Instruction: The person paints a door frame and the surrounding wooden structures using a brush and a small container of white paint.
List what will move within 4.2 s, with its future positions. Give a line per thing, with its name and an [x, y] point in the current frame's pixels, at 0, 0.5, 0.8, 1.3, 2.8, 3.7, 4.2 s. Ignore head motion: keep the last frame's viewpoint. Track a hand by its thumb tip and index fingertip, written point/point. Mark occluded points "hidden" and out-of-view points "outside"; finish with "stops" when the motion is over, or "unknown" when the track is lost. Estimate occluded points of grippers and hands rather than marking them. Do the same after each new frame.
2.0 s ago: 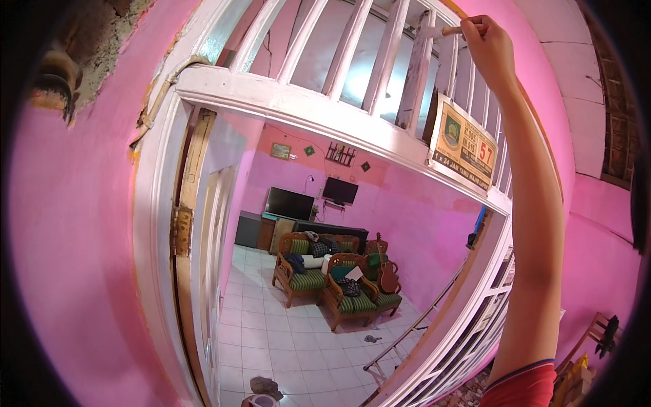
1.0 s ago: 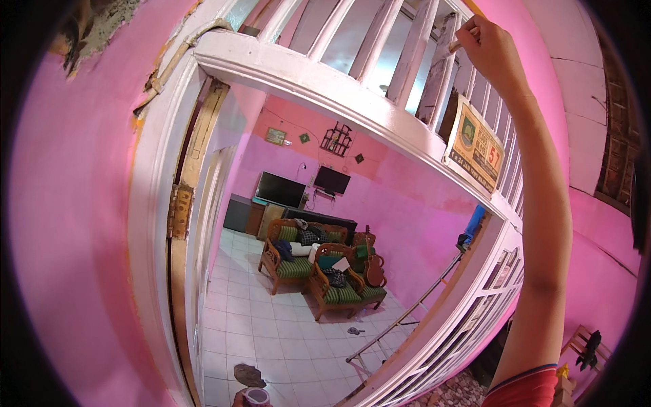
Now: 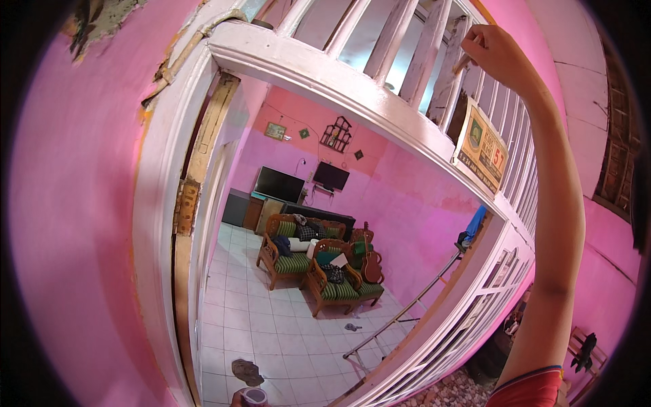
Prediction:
wooden-handled paintbrush: [461, 65] [463, 79] [454, 89] [469, 49] [465, 24] [495, 64] [492, 59]
right hand: [464, 43]/[470, 47] [468, 58]/[476, 67] [458, 70]/[463, 75] [472, 30]/[479, 35] [464, 7]/[474, 11] [508, 45]/[508, 52] [497, 45]/[501, 47]

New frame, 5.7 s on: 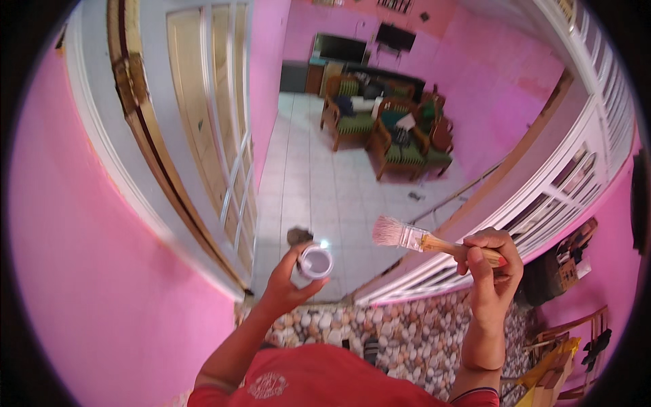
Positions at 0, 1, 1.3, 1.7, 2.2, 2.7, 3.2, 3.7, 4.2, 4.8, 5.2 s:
wooden-handled paintbrush: [432, 243] [393, 288] [400, 285] [414, 281] [442, 262] [617, 120] hidden hidden hidden hidden hidden
small plastic paint cup: [314, 264] [371, 288] [371, 283] [376, 275] [386, 271] [358, 270] [333, 252] [302, 239] [296, 235] [298, 231] hidden
left hand: [325, 281]/[313, 248] [369, 302]/[377, 269] [371, 299]/[377, 265] [382, 293]/[380, 260] [395, 288]/[386, 257] [371, 282]/[359, 253] [346, 266]/[334, 241] [317, 254]/[303, 234] [309, 249]/[296, 232] [310, 252]/[294, 234] [304, 253]/[288, 236]
right hand: [476, 250]/[473, 245] [399, 300]/[404, 292] [412, 292]/[414, 286] [439, 282]/[434, 282] [463, 264]/[456, 268] unknown

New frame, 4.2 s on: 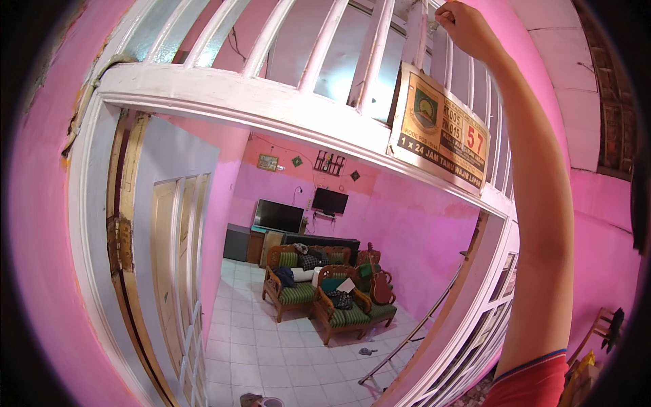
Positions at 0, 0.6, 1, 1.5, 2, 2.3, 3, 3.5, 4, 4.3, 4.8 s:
wooden-handled paintbrush: [435, 21] [433, 23] [429, 24] [446, 34] [462, 44] [457, 41] [454, 42] [455, 42] [492, 36] [502, 54] [475, 60]
left hand: outside/[270, 401] outside/[268, 402] outside/[263, 404] outside/[260, 405] outside/[257, 406] outside outside outside stops
right hand: [446, 12]/[447, 15] [445, 18]/[442, 16] [445, 19]/[443, 18] [497, 27]/[495, 24] [475, 44]/[472, 42] [461, 38]/[460, 34] [460, 38]/[460, 35] [457, 38]/[458, 35] [508, 38]/[506, 35] [520, 60]/[518, 59] [478, 59]/[480, 58]

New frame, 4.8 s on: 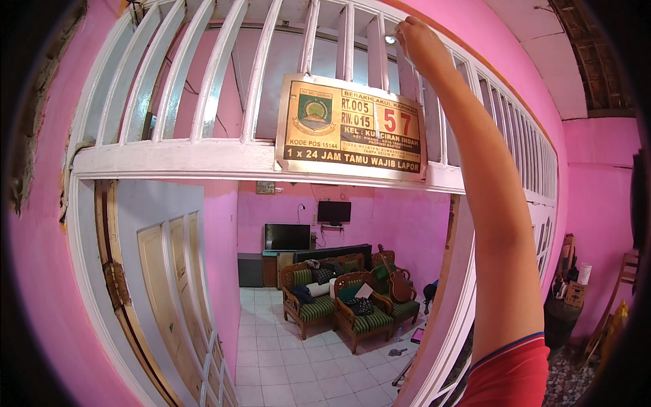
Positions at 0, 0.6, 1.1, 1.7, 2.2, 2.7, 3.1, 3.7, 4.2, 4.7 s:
wooden-handled paintbrush: [396, 37] [398, 31] [392, 34] [394, 35] [428, 21] [496, 162] outside outside outside outside
right hand: [397, 35]/[401, 32] [405, 23]/[410, 24] [400, 34]/[403, 33] [404, 29]/[407, 31] [444, 20]/[443, 20] [517, 192]/[512, 188] outside outside outside outside

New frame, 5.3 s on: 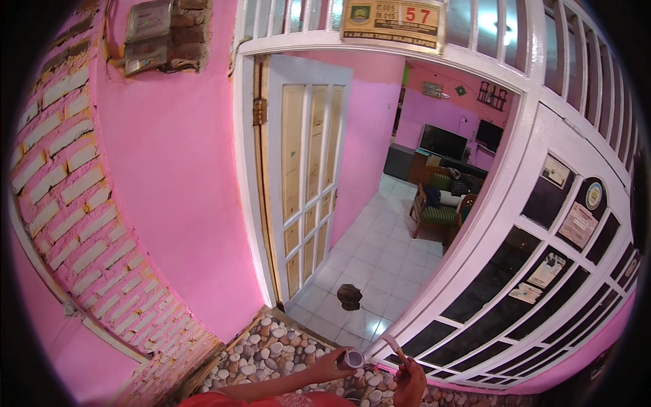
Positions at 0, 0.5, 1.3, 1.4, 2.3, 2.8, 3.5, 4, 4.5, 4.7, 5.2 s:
wooden-handled paintbrush: [400, 353] [360, 339] [346, 330] [346, 330] [346, 332] [355, 334] [353, 332] [363, 295] [324, 303] [306, 299] [276, 297]
small plastic paint cup: [352, 360] [313, 345] [305, 337] [305, 337] [308, 339] [319, 338] [314, 339] [308, 308] [295, 299] [292, 301] [278, 304]
left hand: [357, 372]/[354, 348] [319, 358]/[310, 336] [313, 349]/[301, 328] [313, 349]/[300, 328] [314, 349]/[306, 330] [323, 347]/[316, 328] [322, 348]/[313, 328] [317, 323]/[304, 297] [301, 314]/[292, 282] [297, 315]/[289, 284] [284, 317]/[276, 289]
right hand: [414, 364]/[408, 360] [376, 344]/[372, 341] [363, 333]/[357, 331] [362, 333]/[357, 330] [360, 336]/[357, 333] [368, 340]/[366, 336] [367, 337]/[363, 334] [391, 302]/[382, 303] [348, 304]/[344, 302] [323, 301]/[320, 298] [282, 301]/[284, 297]

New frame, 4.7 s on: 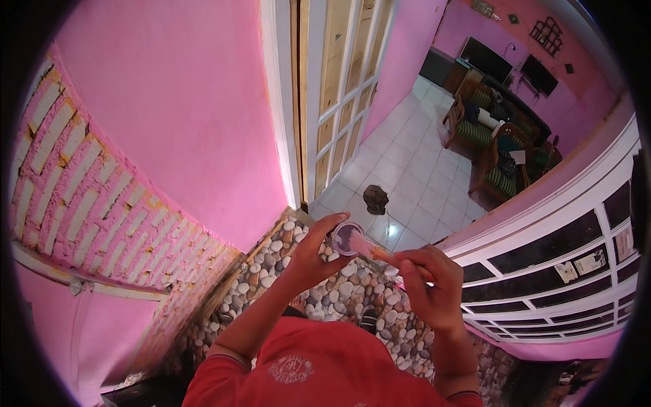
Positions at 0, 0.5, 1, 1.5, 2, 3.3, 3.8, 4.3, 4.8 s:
wooden-handled paintbrush: [382, 254] [331, 240] [332, 212] [339, 174] [356, 76] hidden hidden hidden hidden
small plastic paint cup: [347, 239] [326, 239] [294, 212] [297, 166] [296, 137] hidden hidden hidden hidden
left hand: [351, 256]/[346, 216] [331, 256]/[323, 219] [303, 230]/[294, 193] [308, 181]/[298, 152] [307, 150]/[295, 130] [261, 148]/[248, 141] [255, 149]/[244, 142] [251, 155]/[238, 146] [249, 150]/[238, 142]
right hand: [407, 260]/[404, 254] [340, 247]/[342, 241] [361, 207]/[352, 209] [366, 172]/[355, 173] [382, 77]/[369, 78] unknown

